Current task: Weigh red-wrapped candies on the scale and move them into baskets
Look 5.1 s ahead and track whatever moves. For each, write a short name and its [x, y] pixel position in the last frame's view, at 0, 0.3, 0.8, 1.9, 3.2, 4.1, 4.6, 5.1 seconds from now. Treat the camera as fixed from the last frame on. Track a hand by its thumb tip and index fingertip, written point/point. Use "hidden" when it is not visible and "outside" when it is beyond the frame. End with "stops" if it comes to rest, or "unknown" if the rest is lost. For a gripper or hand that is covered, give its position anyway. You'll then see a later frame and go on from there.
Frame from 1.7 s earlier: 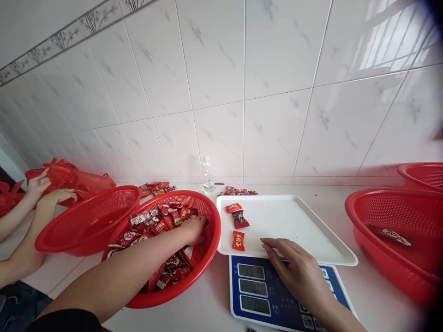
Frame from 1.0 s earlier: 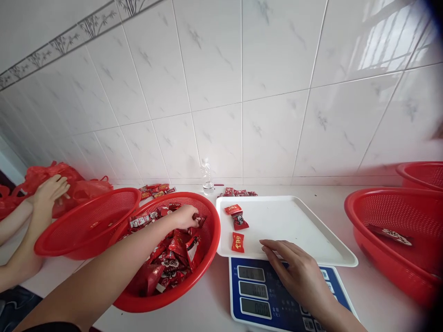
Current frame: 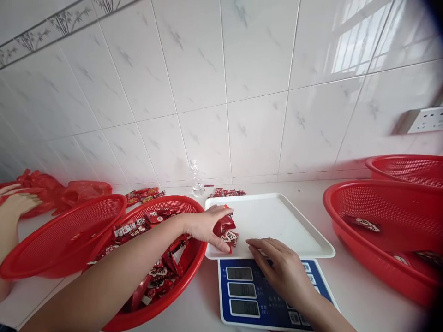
bunch of red-wrapped candies: [226, 230] [235, 228] [234, 224] [241, 224] [242, 214] [239, 207] [242, 232] [246, 215]
left hand: [225, 254]/[233, 210] [240, 247]/[241, 217] [194, 212]/[197, 213] [250, 234]/[241, 203] [247, 216]/[241, 198] [243, 213]/[239, 195] [245, 253]/[250, 227] [256, 218]/[250, 197]

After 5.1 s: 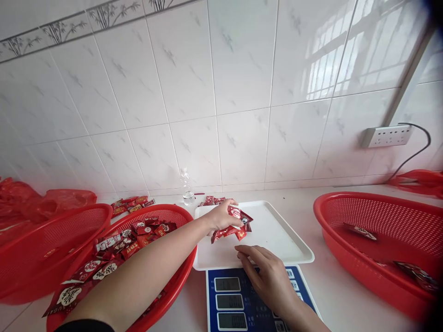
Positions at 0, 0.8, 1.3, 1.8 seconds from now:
bunch of red-wrapped candies: [233, 223] [198, 205] [81, 222] hidden
left hand: [242, 226]/[237, 205] [203, 207]/[201, 195] [86, 219]/[82, 208] [140, 214]/[141, 217]
right hand: [243, 253]/[235, 251] [239, 260]/[234, 253] stops

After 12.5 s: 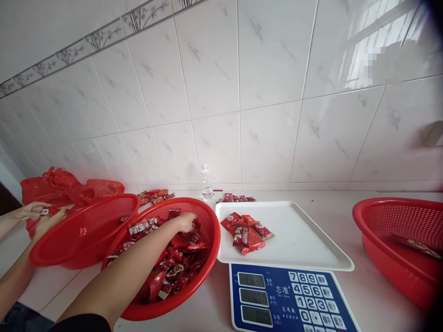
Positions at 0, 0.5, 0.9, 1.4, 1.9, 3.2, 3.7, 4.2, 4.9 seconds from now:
bunch of red-wrapped candies: [246, 232] [246, 235] [251, 233] [234, 233] [234, 229] [254, 214] [418, 213] hidden hidden
left hand: [197, 233]/[197, 224] [246, 222]/[244, 212] [257, 224]/[253, 210] [225, 235]/[221, 216] [224, 239]/[222, 220] [223, 240]/[222, 224] [222, 238]/[221, 219] [207, 250]/[210, 246] [206, 207]/[205, 204]

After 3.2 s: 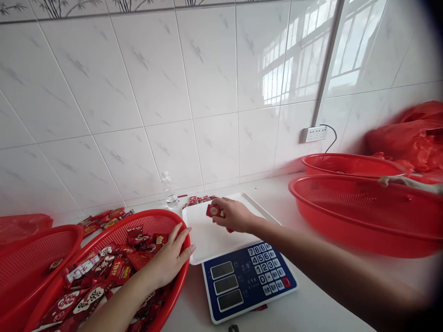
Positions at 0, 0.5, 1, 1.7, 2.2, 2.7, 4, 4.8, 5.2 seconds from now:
bunch of red-wrapped candies: [217, 212] [305, 185] hidden hidden hidden hidden hidden hidden hidden
large red candy packet: hidden hidden hidden [172, 229] [209, 232] stops
bunch of red-wrapped candies: hidden hidden hidden hidden hidden [163, 242] [145, 250] [193, 213] [214, 238]
left hand: [192, 245]/[190, 229] [192, 243]/[189, 225] [178, 262]/[181, 257] [171, 217]/[171, 214] [173, 274]/[170, 250] [173, 236]/[167, 235] [153, 241]/[161, 237] [195, 212]/[196, 207] [178, 254]/[180, 244]
right hand: [216, 219]/[213, 209] [296, 186]/[302, 185] [254, 210]/[252, 201] [225, 247]/[219, 243] [225, 247]/[221, 246] stops

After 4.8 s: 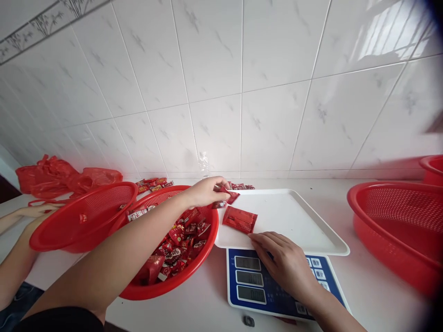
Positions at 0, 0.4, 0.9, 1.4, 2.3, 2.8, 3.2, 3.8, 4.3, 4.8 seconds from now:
bunch of red-wrapped candies: [226, 196] [245, 229] [245, 229] [245, 229] [245, 229] [261, 225] [261, 222] [250, 211] [280, 217] [282, 224]
red and white candy packet: hidden hidden hidden [195, 197] [273, 211] [273, 211] [273, 211] [273, 211] hidden hidden
left hand: [228, 196]/[230, 191] [205, 229]/[208, 221] [204, 240]/[206, 229] [202, 208]/[203, 202] [216, 218]/[217, 205] [271, 250]/[266, 209] [266, 237]/[270, 215] [255, 215]/[251, 203] [289, 235]/[284, 207] [285, 240]/[286, 222]
right hand: [256, 241]/[250, 239] [255, 242]/[250, 240] [254, 241]/[249, 239] [255, 242]/[249, 239] [261, 235]/[256, 224] [273, 226]/[267, 218] [273, 231]/[260, 221] [271, 230]/[261, 225] [291, 220]/[291, 209] [296, 220]/[298, 206]

